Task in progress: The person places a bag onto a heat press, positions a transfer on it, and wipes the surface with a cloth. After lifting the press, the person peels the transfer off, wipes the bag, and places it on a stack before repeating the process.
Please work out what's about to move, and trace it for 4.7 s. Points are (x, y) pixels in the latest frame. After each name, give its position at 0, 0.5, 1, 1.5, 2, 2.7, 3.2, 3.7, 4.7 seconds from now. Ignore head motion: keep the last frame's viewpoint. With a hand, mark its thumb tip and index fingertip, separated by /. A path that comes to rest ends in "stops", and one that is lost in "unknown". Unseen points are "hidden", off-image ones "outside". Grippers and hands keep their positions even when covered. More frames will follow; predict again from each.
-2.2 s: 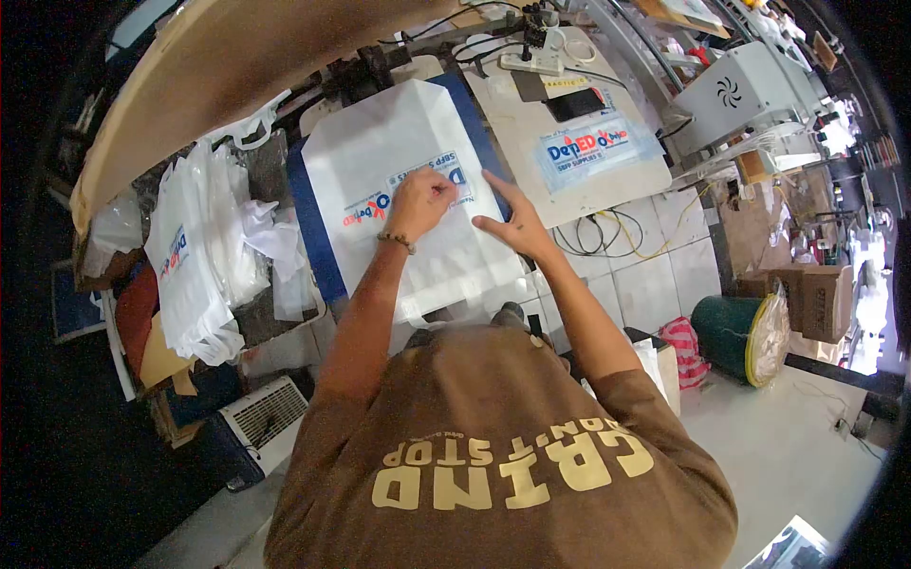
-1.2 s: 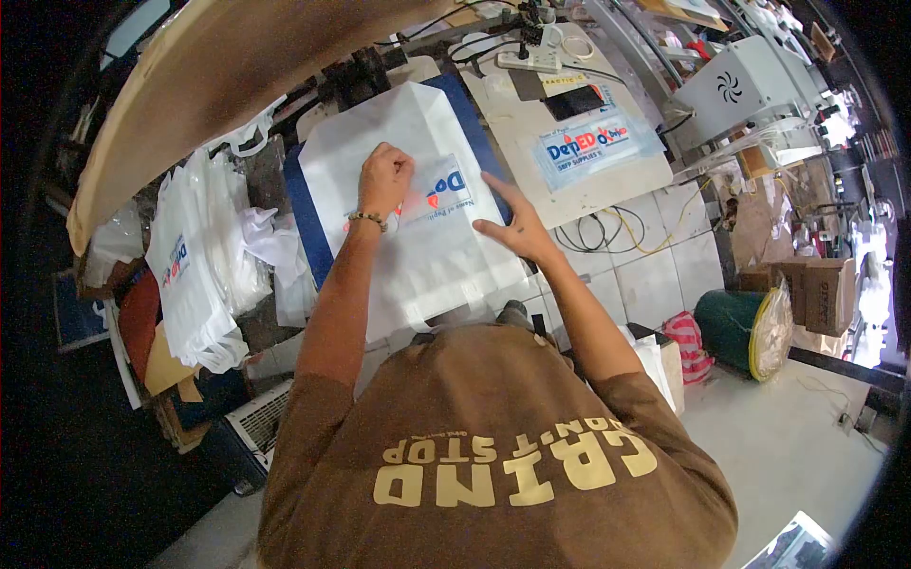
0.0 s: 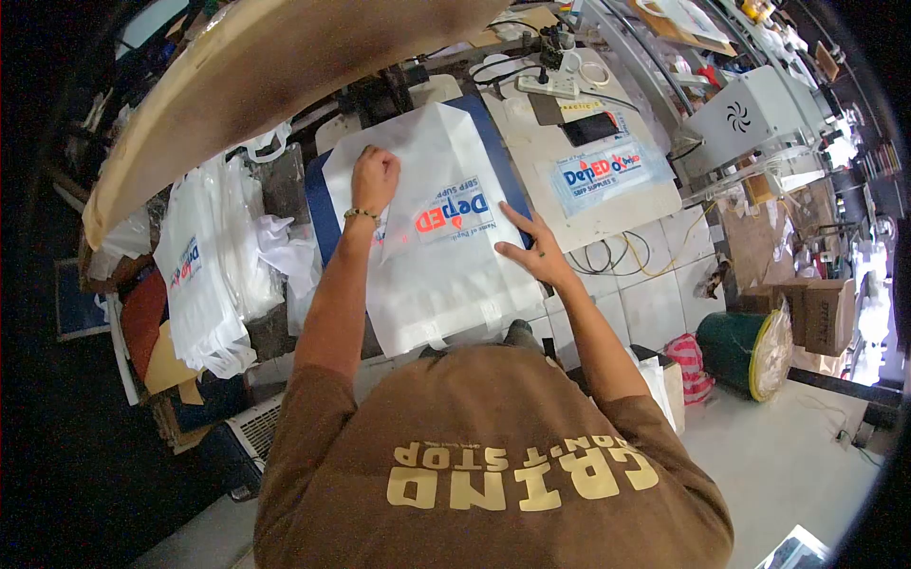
white printed tote bag: (431, 229) (431, 229) (427, 227) (658, 319) (663, 437) (655, 411) stops
white printed tote bag: (192, 267) (192, 267) (192, 267) (192, 267) (192, 267) (192, 267) (192, 267) (182, 279) (427, 208)
clear transfer film: (406, 192) (345, 192) (294, 368) hidden hidden hidden hidden hidden hidden
clear transfer film: (186, 262) (186, 262) (186, 262) (186, 262) (186, 262) (186, 262) (186, 262) (180, 276) (424, 203)
left hand: (393, 155)/(391, 159) (312, 146)/(310, 146) (295, 334)/(291, 334) (359, 347)/(362, 342) (358, 350)/(361, 343) (396, 361)/(392, 345) (254, 290)/(252, 288) (205, 289)/(197, 295) (365, 258)/(343, 243)
right hand: (498, 248)/(504, 201) (500, 245)/(520, 193) (494, 258)/(519, 250) (658, 389)/(664, 379) (624, 439)/(623, 439) (599, 422)/(591, 426) (625, 278)/(622, 292) (380, 282)/(401, 286) (480, 201)/(489, 185)

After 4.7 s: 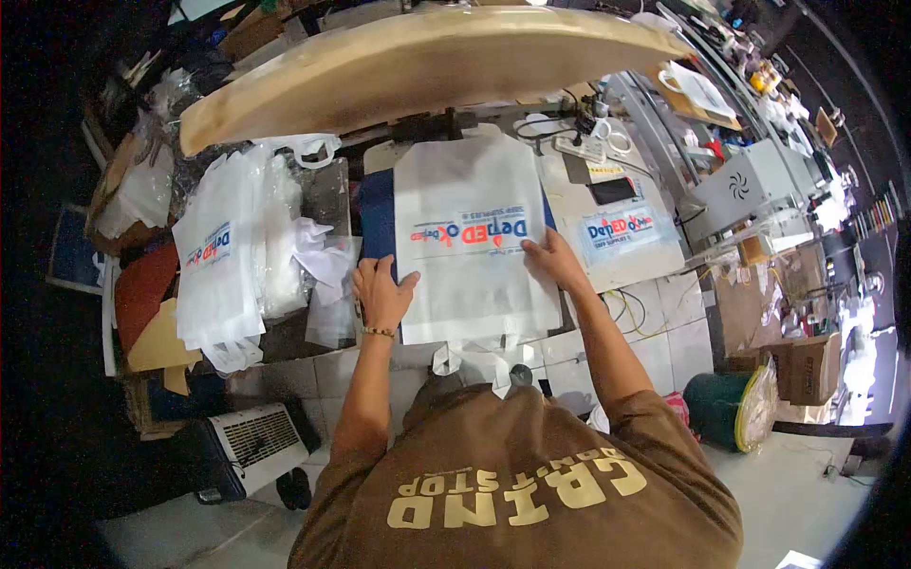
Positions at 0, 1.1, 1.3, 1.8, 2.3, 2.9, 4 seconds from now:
heat press upper platen with handle: (427, 74) (404, 87) (401, 89) (559, 249) (523, 248) (514, 252) (506, 237)

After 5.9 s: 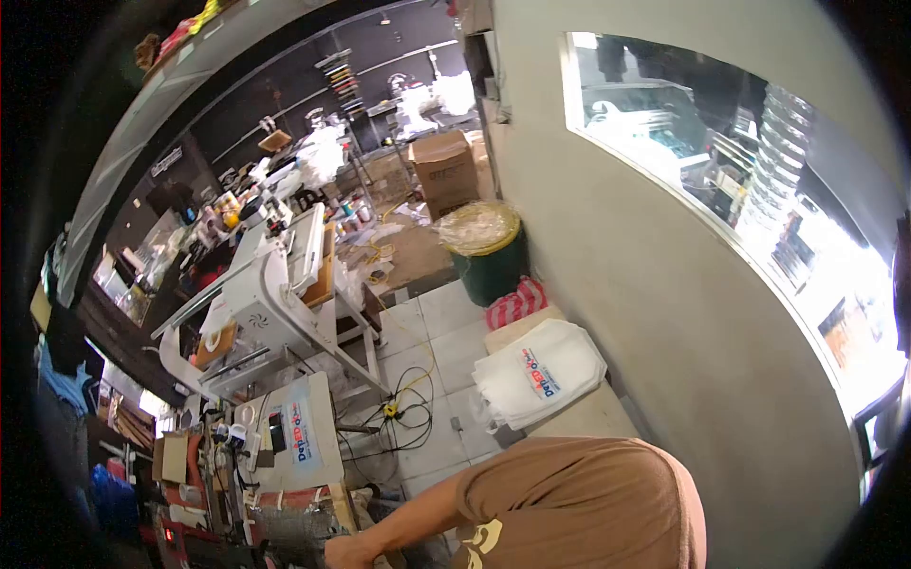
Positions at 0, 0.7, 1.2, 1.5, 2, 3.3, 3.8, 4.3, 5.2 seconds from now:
heat press upper platen with handle: (296, 523) (279, 562) (217, 565) outside (179, 547) stops
crumpled white cloth: hidden hidden outside outside hidden outside (282, 527) (297, 561) (273, 515)

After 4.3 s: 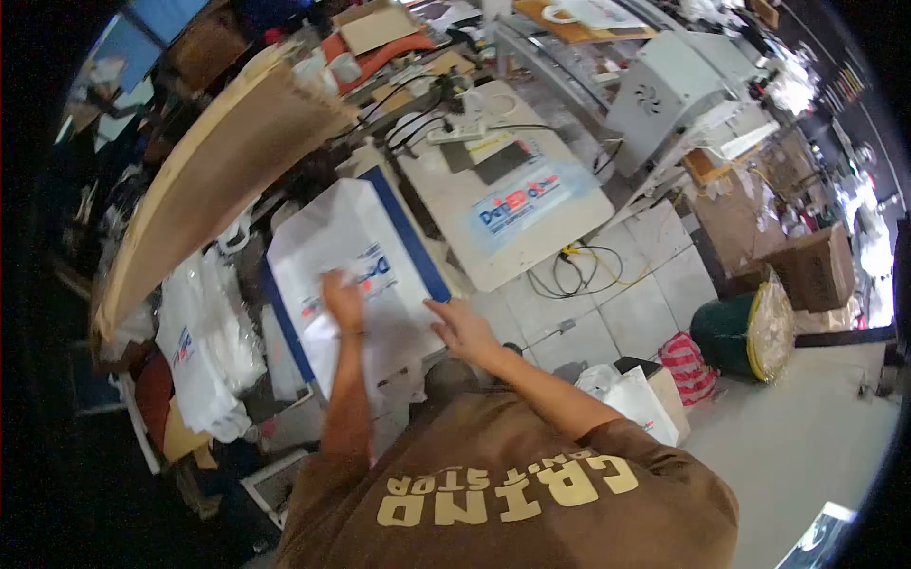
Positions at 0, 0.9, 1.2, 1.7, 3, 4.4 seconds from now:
crumpled white cloth: (336, 284) (381, 246) (289, 326) (364, 281) (412, 319) (420, 327)
left hand: (349, 273)/(339, 268) (395, 248)/(396, 243) (325, 297)/(320, 290) (382, 283)/(383, 278) (376, 240)/(380, 237) (354, 312)/(355, 311)

